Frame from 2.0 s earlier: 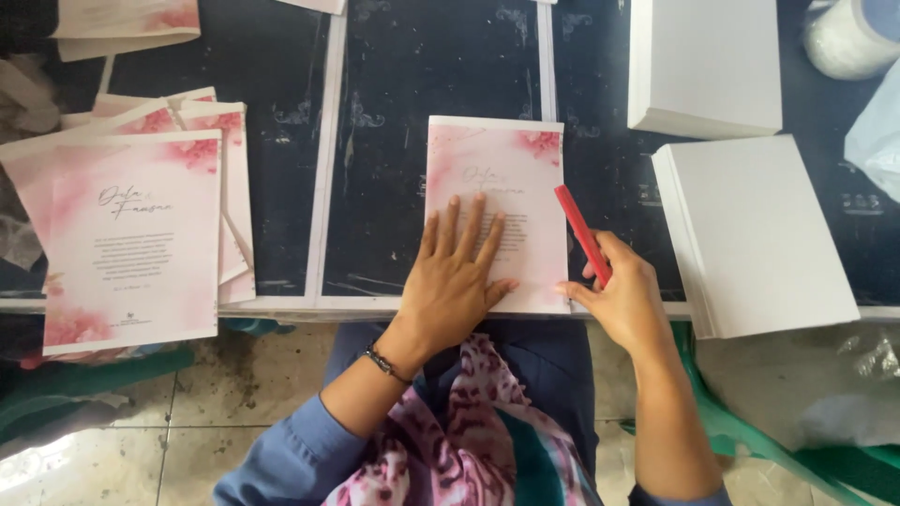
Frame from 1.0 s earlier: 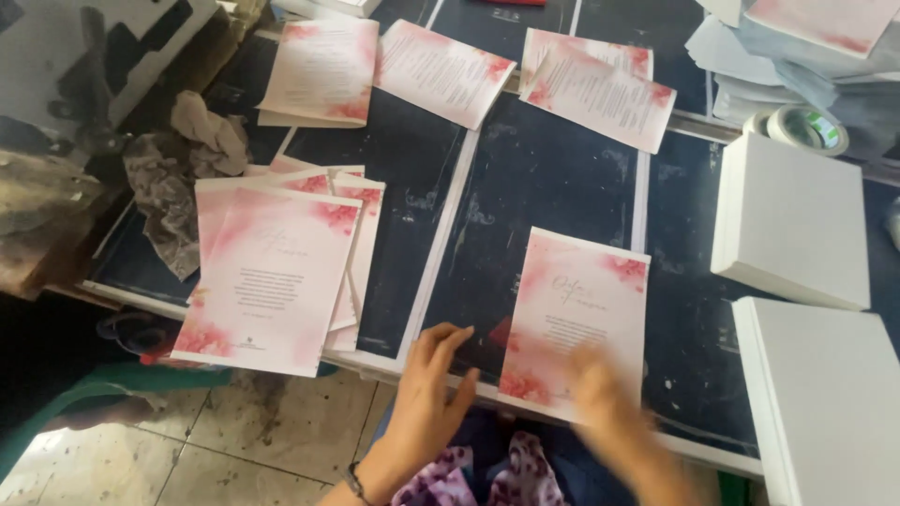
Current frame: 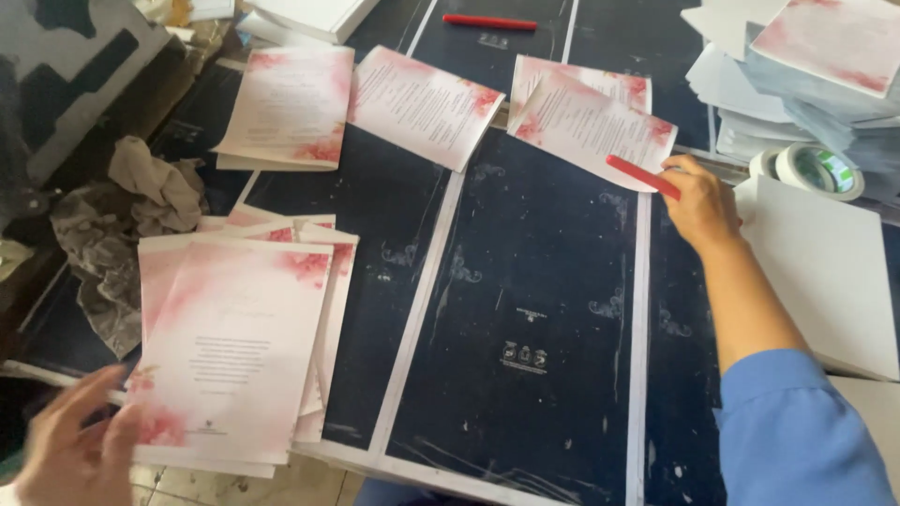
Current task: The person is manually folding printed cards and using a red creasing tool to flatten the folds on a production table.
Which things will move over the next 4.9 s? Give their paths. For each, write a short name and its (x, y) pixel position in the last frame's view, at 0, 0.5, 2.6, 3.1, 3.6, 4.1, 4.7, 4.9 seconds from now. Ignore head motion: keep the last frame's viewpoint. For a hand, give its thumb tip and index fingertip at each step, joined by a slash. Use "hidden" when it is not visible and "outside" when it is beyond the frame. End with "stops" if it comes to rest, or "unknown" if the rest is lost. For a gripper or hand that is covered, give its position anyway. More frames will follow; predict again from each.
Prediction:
red creasing tool: (650, 179) (469, 452) outside outside (744, 496) (697, 455) (687, 440) (735, 483)
pink floral folded card: (591, 134) (543, 383) (537, 432) (519, 406) (529, 399) (516, 382) (566, 392) (588, 399)
white insert sheet: hidden hidden (783, 426) (630, 427) (624, 419) (599, 416) (612, 418) hidden
left hand: (135, 406)/(114, 373) (456, 459)/(474, 424) (482, 499)/(497, 478) (518, 491)/(524, 459) (517, 495)/(523, 458) outside (516, 480)/(520, 447) (604, 494)/(602, 428)
right hand: (663, 192)/(654, 178) (509, 451)/(510, 459) outside (692, 501)/(713, 478) (680, 493)/(704, 469) (659, 483)/(682, 461) (659, 470)/(672, 465) (678, 492)/(690, 466)

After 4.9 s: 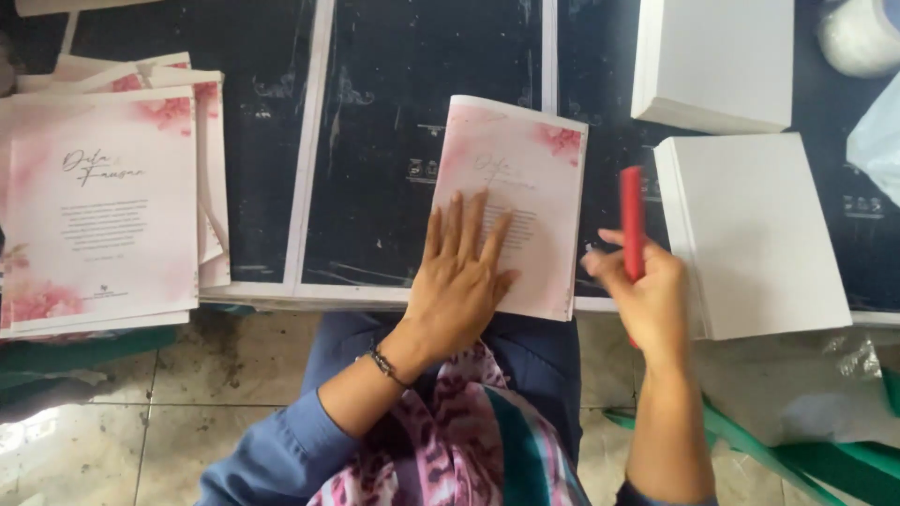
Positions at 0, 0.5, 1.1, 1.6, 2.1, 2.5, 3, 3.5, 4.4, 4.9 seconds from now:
red creasing tool: (633, 239) (590, 254) (588, 240) (462, 123) (550, 135) (559, 219) (546, 164) (575, 180) (616, 227) (675, 254)
pink floral folded card: (506, 208) (503, 209) (500, 207) (508, 208) (503, 215) (519, 216) (175, 175) (117, 198) stops
pink floral folded card: hidden hidden outside outside outside outside outside outside (479, 202) (450, 232)
left hand: (514, 272)/(507, 214) (530, 279)/(516, 215) (531, 310)/(533, 251) (525, 358)/(559, 324) (487, 351)/(505, 313) (461, 292)/(428, 240) (38, 244)/(27, 215) (58, 11)/outside (379, 236)/(389, 175) (312, 300)/(318, 260)
right hand: (585, 260)/(596, 237) (555, 291)/(582, 281) (594, 277)/(598, 243) (494, 155)/(473, 130) (575, 174)/(562, 153) (577, 248)/(558, 213) (549, 193)/(561, 175) (560, 200)/(568, 188) (583, 260)/(590, 244) (656, 282)/(671, 279)

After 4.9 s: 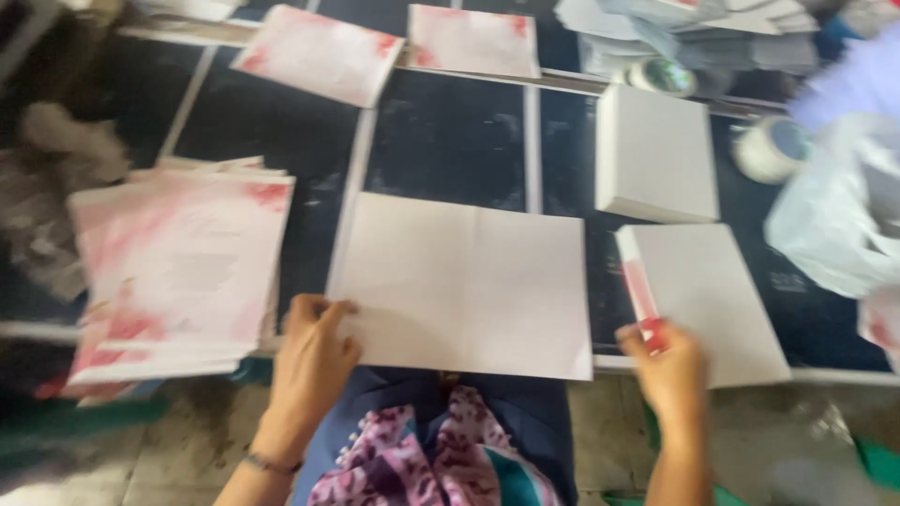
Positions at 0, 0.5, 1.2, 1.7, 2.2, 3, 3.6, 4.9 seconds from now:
red creasing tool: (645, 312) (808, 290) (633, 313) (611, 290) (597, 290) (575, 306) (444, 250) (523, 195)
pink floral folded card: (464, 288) (472, 281) (459, 285) (465, 283) (463, 284) (502, 276) (501, 280) (427, 277)
white insert sheet: (706, 302) (718, 295) (543, 281) (531, 284) (527, 287) hidden hidden hidden
left hand: (347, 345)/(354, 311) (359, 319)/(358, 291) (467, 342)/(466, 319) (464, 348)/(466, 317) (453, 408)/(461, 379) (520, 346)/(519, 289) (522, 408)/(549, 381) (338, 296)/(338, 260)
right hand: (632, 336)/(645, 333) (745, 319)/(815, 329) (587, 318)/(602, 296) (576, 318)/(600, 307) (571, 323)/(593, 310) (553, 349)/(581, 302) (481, 254)/(471, 250) (508, 216)/(527, 207)

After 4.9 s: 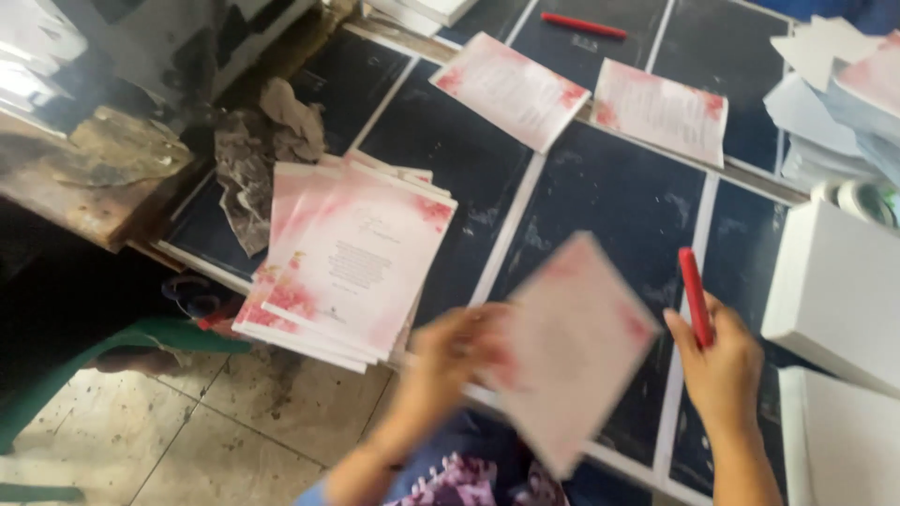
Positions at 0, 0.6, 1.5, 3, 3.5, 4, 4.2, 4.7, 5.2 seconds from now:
red creasing tool: (695, 301) (552, 137) (766, 408) outside outside outside (834, 503) (791, 473) (756, 437)
pink floral folded card: (567, 351) (359, 265) stops
pink floral folded card: (509, 91) (506, 83) (613, 339) (619, 369) (623, 371) (619, 374) (600, 367) (592, 362) (601, 364)
white insert sheet: hidden hidden (892, 493) (873, 489) (883, 493) (782, 439) (724, 409) (687, 399) (676, 395)
left hand: (493, 351)/(500, 313) (367, 308)/(371, 277) (486, 378)/(496, 321) (527, 386)/(528, 364) (524, 389)/(523, 368) (592, 425)/(602, 400) (608, 436)/(613, 410) (576, 428)/(585, 405) (575, 433)/(586, 409)
right hand: (670, 317)/(694, 314) (558, 140)/(547, 128) (702, 409)/(737, 409) outside outside unknown

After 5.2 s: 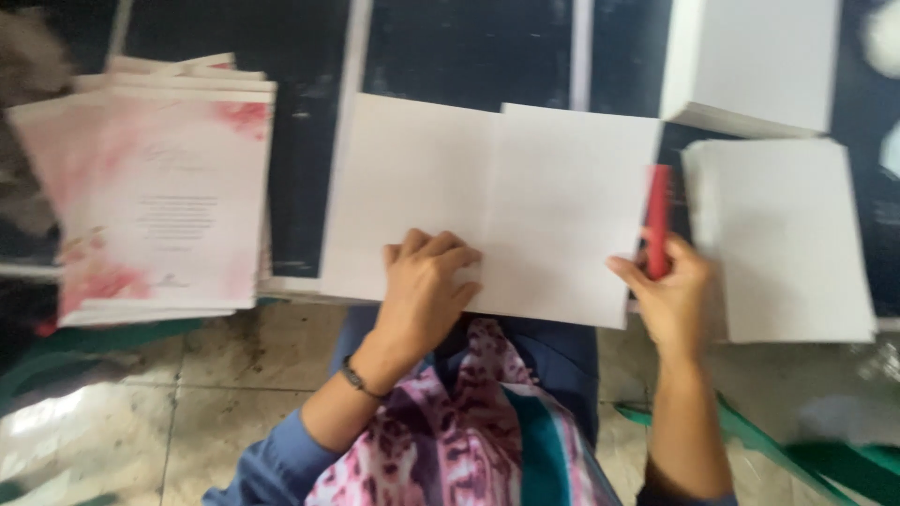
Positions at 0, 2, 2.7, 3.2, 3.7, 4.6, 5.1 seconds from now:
red creasing tool: (657, 228) (496, 89) (473, 261) (624, 150) outside (500, 29) (442, 245)
pink floral folded card: (481, 211) (521, 200) (518, 203) (459, 216) (142, 179) stops
pink floral folded card: outside outside outside outside outside outside (395, 174)
left hand: (473, 290)/(477, 262) (538, 360)/(580, 321) (423, 272)/(404, 223) (369, 244)/(366, 196) (205, 255)/(179, 211) (362, 213)/(372, 197) (381, 240)/(412, 220)
right hand: (611, 259)/(643, 241) (511, 98)/(530, 119) (527, 278)/(495, 249) (613, 172)/(635, 147) outside (546, 50)/(556, 39) (437, 274)/(432, 250)

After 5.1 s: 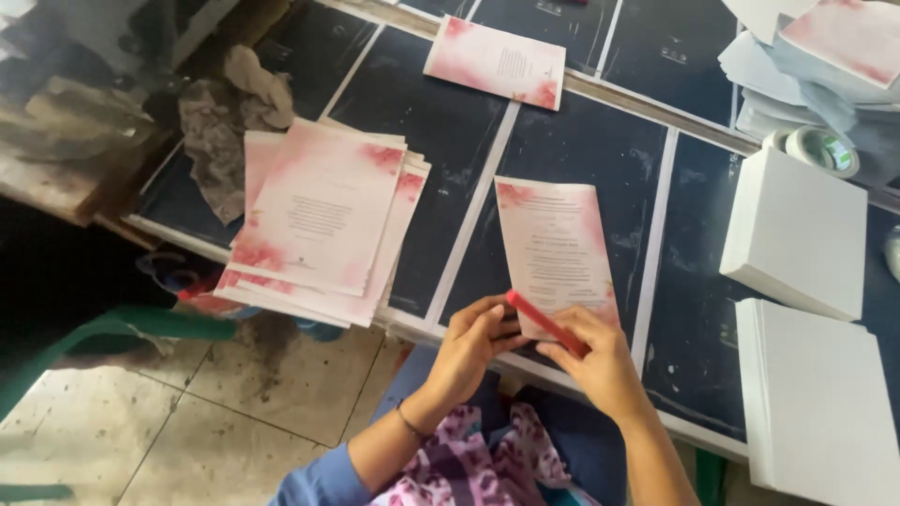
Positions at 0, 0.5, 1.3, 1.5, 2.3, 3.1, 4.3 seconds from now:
red creasing tool: (547, 325) (528, 317) (633, 301) (716, 337) outside (767, 381) (691, 333)
pink floral folded card: (557, 261) (547, 273) (560, 313) (574, 311) (552, 307) (568, 301) (582, 295)
white insert sheet: hidden hidden hidden (833, 423) (804, 407) (664, 322) (613, 323)
left hand: (502, 306)/(525, 298) (516, 337)/(516, 315) (486, 328)/(489, 309) (448, 313)/(442, 290) (422, 336)/(431, 304) (564, 361)/(564, 334) (539, 372)/(553, 355)
right hand: (536, 348)/(538, 326) (511, 343)/(517, 337) (624, 337)/(627, 328) (682, 372)/(700, 359) (841, 424)/(889, 454) (709, 374)/(737, 355) (649, 360)/(675, 355)

